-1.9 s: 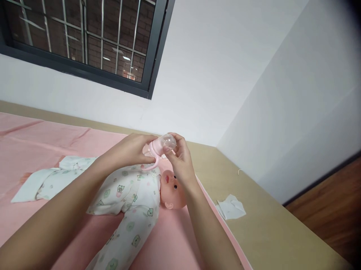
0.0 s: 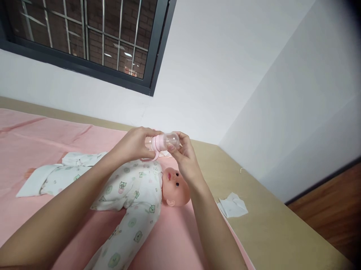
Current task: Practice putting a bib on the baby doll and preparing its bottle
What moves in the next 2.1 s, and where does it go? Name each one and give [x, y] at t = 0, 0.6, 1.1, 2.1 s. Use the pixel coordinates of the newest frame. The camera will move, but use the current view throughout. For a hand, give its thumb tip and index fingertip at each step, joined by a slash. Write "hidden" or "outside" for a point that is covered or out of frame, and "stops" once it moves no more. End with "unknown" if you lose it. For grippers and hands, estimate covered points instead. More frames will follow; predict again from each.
pink-handled baby bottle: [156, 143] [131, 132] [111, 139] [106, 141]
clear bottle cap: [172, 141] [199, 137] [187, 163] [185, 165]
left hand: [152, 151]/[165, 142] [131, 138]/[132, 126] [107, 142]/[112, 134] [103, 141]/[96, 122]
right hand: [169, 142]/[173, 135] [193, 138]/[200, 130] [185, 163]/[190, 156] [186, 159]/[190, 157]

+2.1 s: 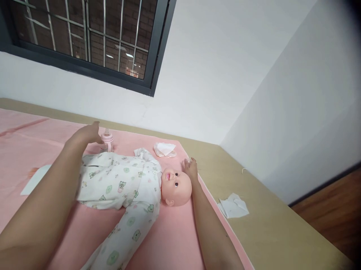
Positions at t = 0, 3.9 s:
pink-handled baby bottle: [107, 141] [133, 139]
left hand: [104, 141]/[97, 122] [137, 148]/[132, 129]
right hand: [186, 159]/[191, 157] [149, 160]/[151, 156]

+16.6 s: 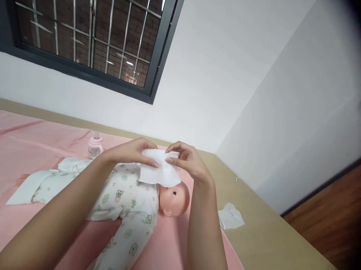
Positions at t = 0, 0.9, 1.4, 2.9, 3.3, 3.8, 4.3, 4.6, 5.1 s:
white wipe: [160, 167] [159, 190] [157, 193] [159, 185] [160, 184] [161, 188] [161, 185] [159, 182] [159, 192]
left hand: [160, 166]/[157, 161] [168, 186]/[160, 181] [163, 186]/[157, 181] [159, 175]/[159, 177] [163, 178]/[158, 176] [164, 183]/[158, 178] [162, 179]/[157, 175] [160, 176]/[156, 173] [163, 188]/[159, 183]
right hand: [167, 161]/[168, 153] [179, 156]/[177, 156] [176, 166]/[174, 165] stops

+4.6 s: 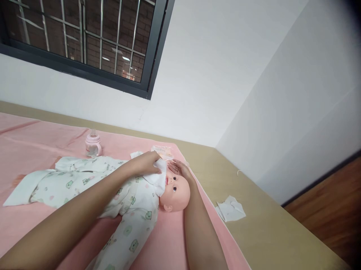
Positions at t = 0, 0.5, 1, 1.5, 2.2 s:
white wipe: [159, 178] [158, 188] [157, 191] [156, 186] [159, 181]
left hand: [159, 171]/[155, 169] [162, 184]/[158, 179] [165, 182]/[157, 176] [160, 178]/[156, 175] [156, 172]/[159, 174]

